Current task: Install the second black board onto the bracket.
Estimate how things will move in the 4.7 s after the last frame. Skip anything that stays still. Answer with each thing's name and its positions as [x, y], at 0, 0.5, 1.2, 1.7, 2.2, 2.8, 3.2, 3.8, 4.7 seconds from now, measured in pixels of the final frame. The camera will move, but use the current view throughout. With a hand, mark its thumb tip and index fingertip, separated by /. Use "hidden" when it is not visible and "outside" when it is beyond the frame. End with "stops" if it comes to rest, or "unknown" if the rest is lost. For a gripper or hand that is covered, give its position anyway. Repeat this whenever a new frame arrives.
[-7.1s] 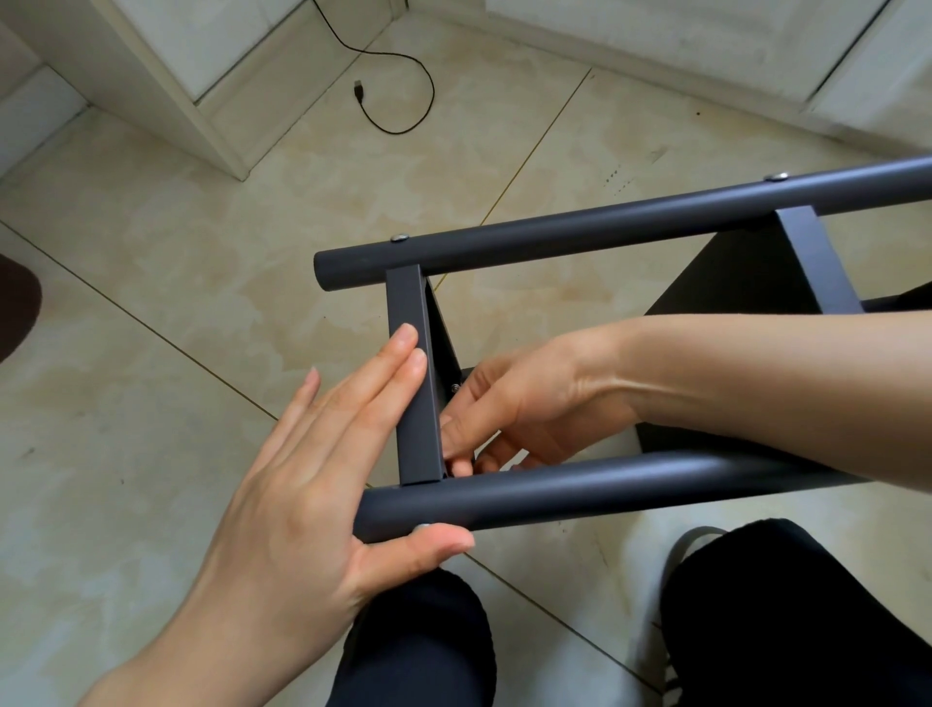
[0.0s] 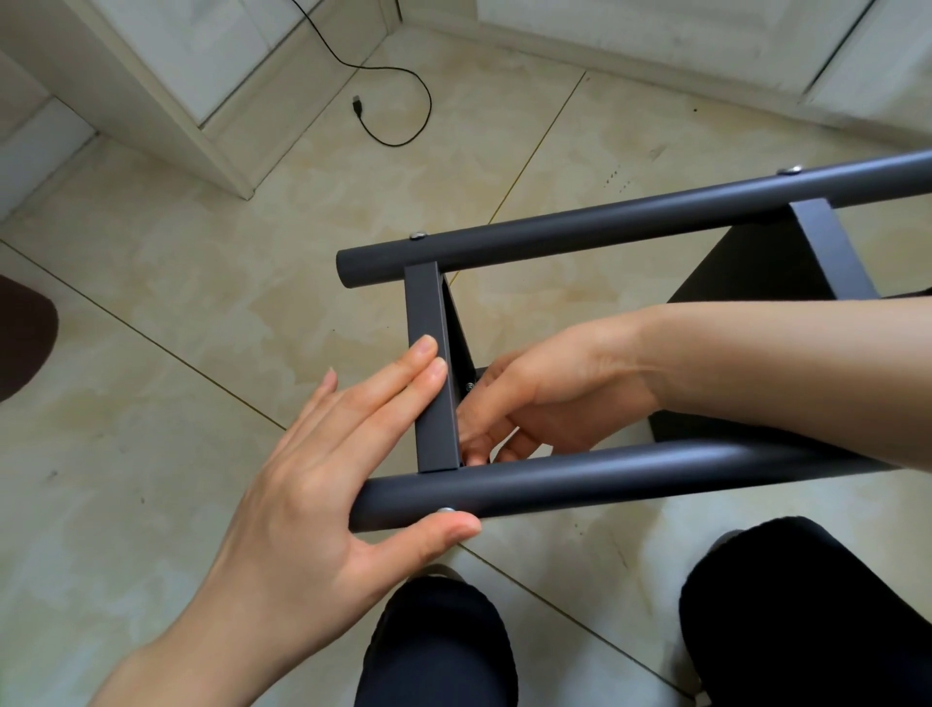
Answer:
black three-tier shelf rack: [757, 274] [761, 274] [809, 253] [785, 335] [878, 269] hidden hidden hidden hidden
left hand: [478, 501]/[441, 358] [476, 508]/[442, 355] [454, 565]/[378, 361] [493, 479]/[488, 469] [439, 415]/[401, 323] unknown

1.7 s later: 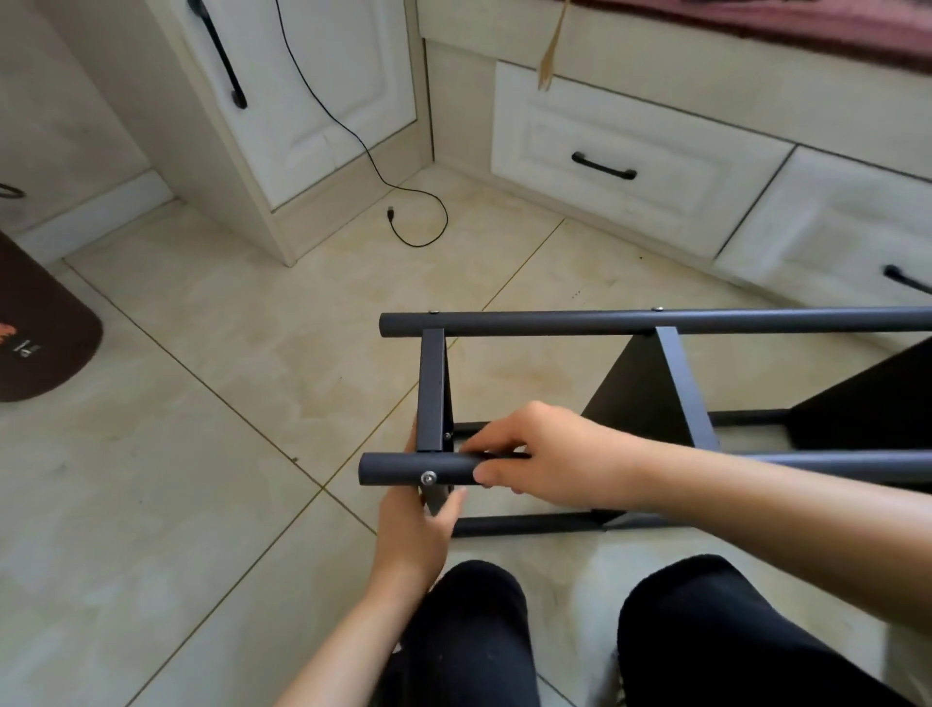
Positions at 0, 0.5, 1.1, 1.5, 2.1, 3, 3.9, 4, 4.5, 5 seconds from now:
black three-tier shelf rack: [648, 401] [665, 359] [881, 332] outside outside outside outside outside outside outside
left hand: [459, 493]/[456, 482] [432, 424]/[417, 362] outside unknown
right hand: [474, 467]/[453, 461] [455, 383]/[446, 388] outside unknown

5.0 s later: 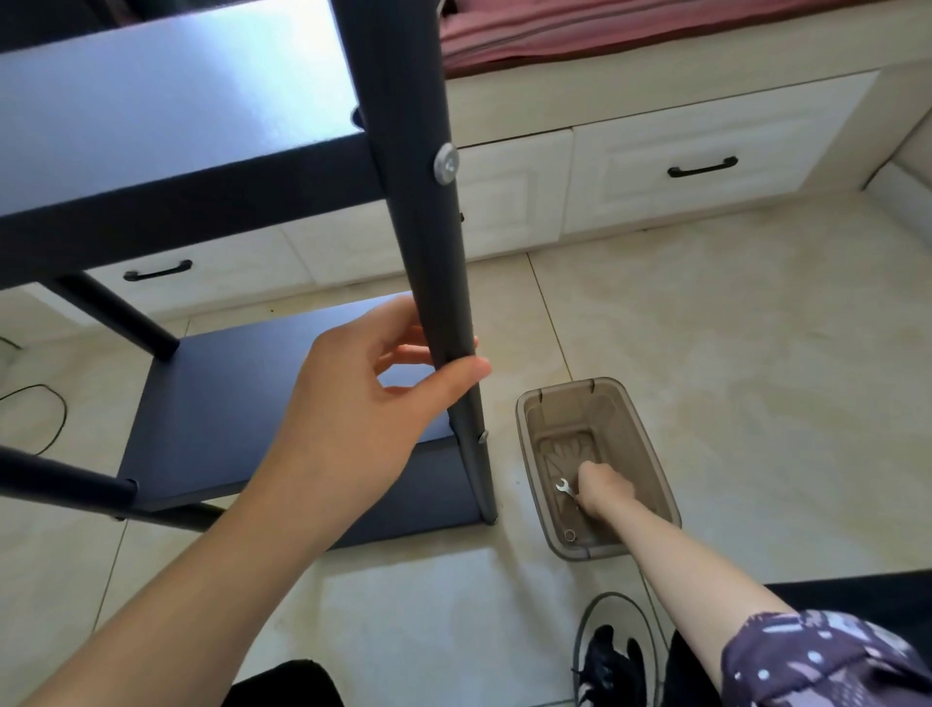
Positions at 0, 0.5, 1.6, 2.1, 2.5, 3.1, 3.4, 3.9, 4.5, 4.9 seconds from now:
black three-tier shelf rack: [233, 401] [221, 410] [187, 454] [187, 513] [228, 484] [217, 522] [241, 554] [258, 554] [248, 553] [248, 530]
small silver wrench: [571, 493] hidden [298, 208] [136, 127] [77, 94] [52, 90] [42, 24] [24, 25] [53, 62] [32, 28]
left hand: [489, 357]/[483, 336] [482, 357]/[479, 335] [22, 294]/[124, 305] outside/[94, 352] outside/[99, 255] outside/[72, 311] outside/[113, 328] [48, 263]/[72, 354] [29, 287]/[59, 362] [23, 275]/[75, 332]
right hand: [589, 493]/[585, 489] [586, 483]/[584, 481] [319, 265]/[309, 209] [150, 162]/[145, 185] [100, 152]/[97, 178] [97, 154]/[77, 170] [80, 80]/[68, 112] [63, 81]/[56, 116] [48, 96]/[72, 140] [25, 63]/[52, 125]

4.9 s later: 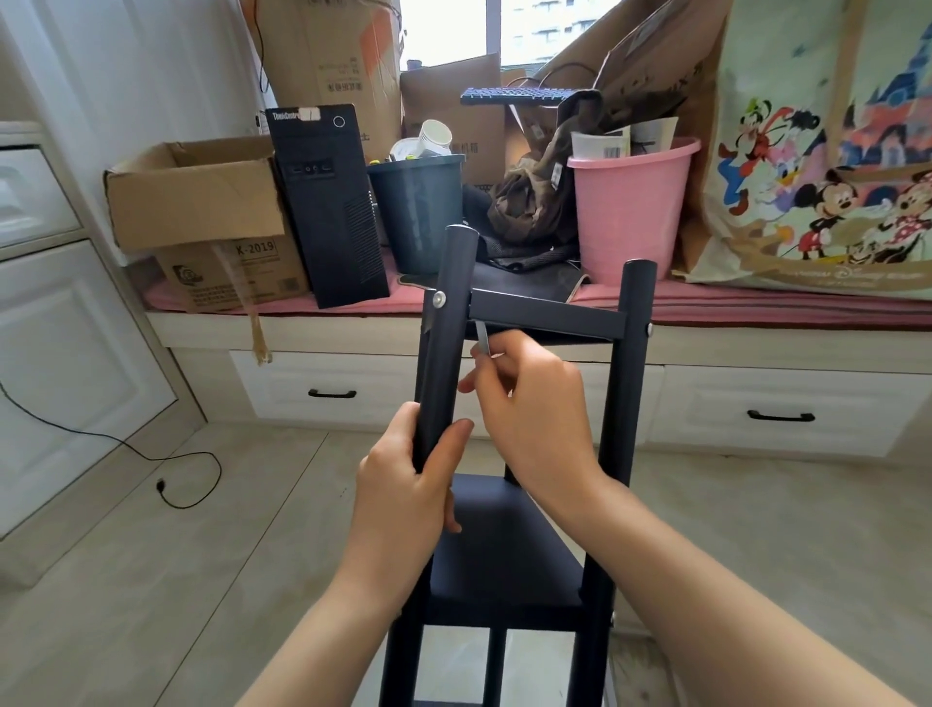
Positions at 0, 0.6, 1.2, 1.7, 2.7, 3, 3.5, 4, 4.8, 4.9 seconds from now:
black three-tier shelf rack: [502, 551] [497, 551] [496, 550] [503, 552] [495, 549] [502, 551] [502, 554] [486, 558] [485, 546] [476, 546]
small silver wrench: [482, 338] [470, 334] [478, 334] [488, 336] [477, 333] [496, 329] [495, 333] [519, 336] [562, 341] [609, 328]
left hand: [463, 418]/[455, 441] [457, 418]/[446, 442] [466, 409]/[451, 439] [467, 414]/[452, 446] [440, 404]/[440, 447] [449, 405]/[444, 449] [455, 409]/[452, 451] [455, 412]/[449, 457] [455, 417]/[439, 432] [445, 414]/[432, 428]
right hand: [480, 350]/[473, 366] [468, 350]/[463, 358] [484, 351]/[467, 349] [489, 356]/[479, 355] [489, 349]/[475, 350] [509, 341]/[497, 337] [492, 347]/[488, 335] [457, 344]/[445, 339] [566, 366]/[553, 380] [606, 352]/[593, 369]

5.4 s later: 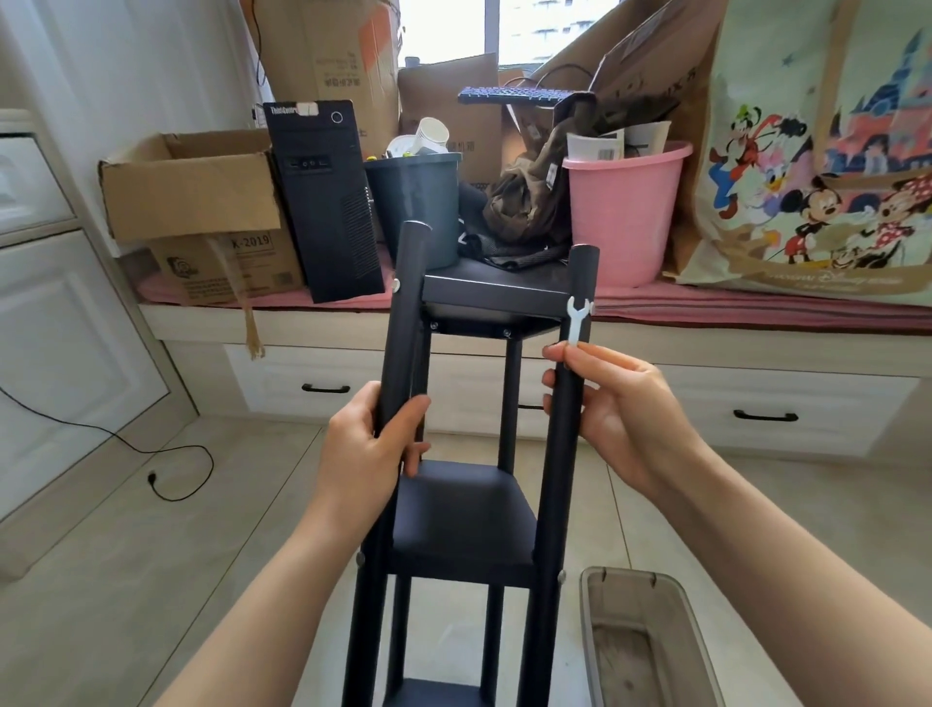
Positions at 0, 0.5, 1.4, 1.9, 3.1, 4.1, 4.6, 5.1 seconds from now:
black three-tier shelf rack: [462, 522] [460, 484] [451, 493] [433, 482] [411, 486] [418, 489] [410, 493] [413, 497]
small silver wrench: [577, 322] [506, 309] [405, 318] [448, 347] [391, 324] [392, 326] stops
left hand: [422, 396]/[414, 417] [385, 391]/[380, 388] [446, 412]/[431, 407] [399, 402]/[390, 401] [376, 399]/[376, 397] [393, 410]/[396, 402] [367, 408]/[371, 402] [367, 410]/[365, 395]
right hand: [564, 357]/[544, 357] [493, 342]/[480, 344] [398, 348]/[393, 350] [447, 367]/[441, 375] [394, 341]/[382, 345] [381, 337]/[370, 331] [390, 342]/[380, 348] [398, 342]/[389, 360]

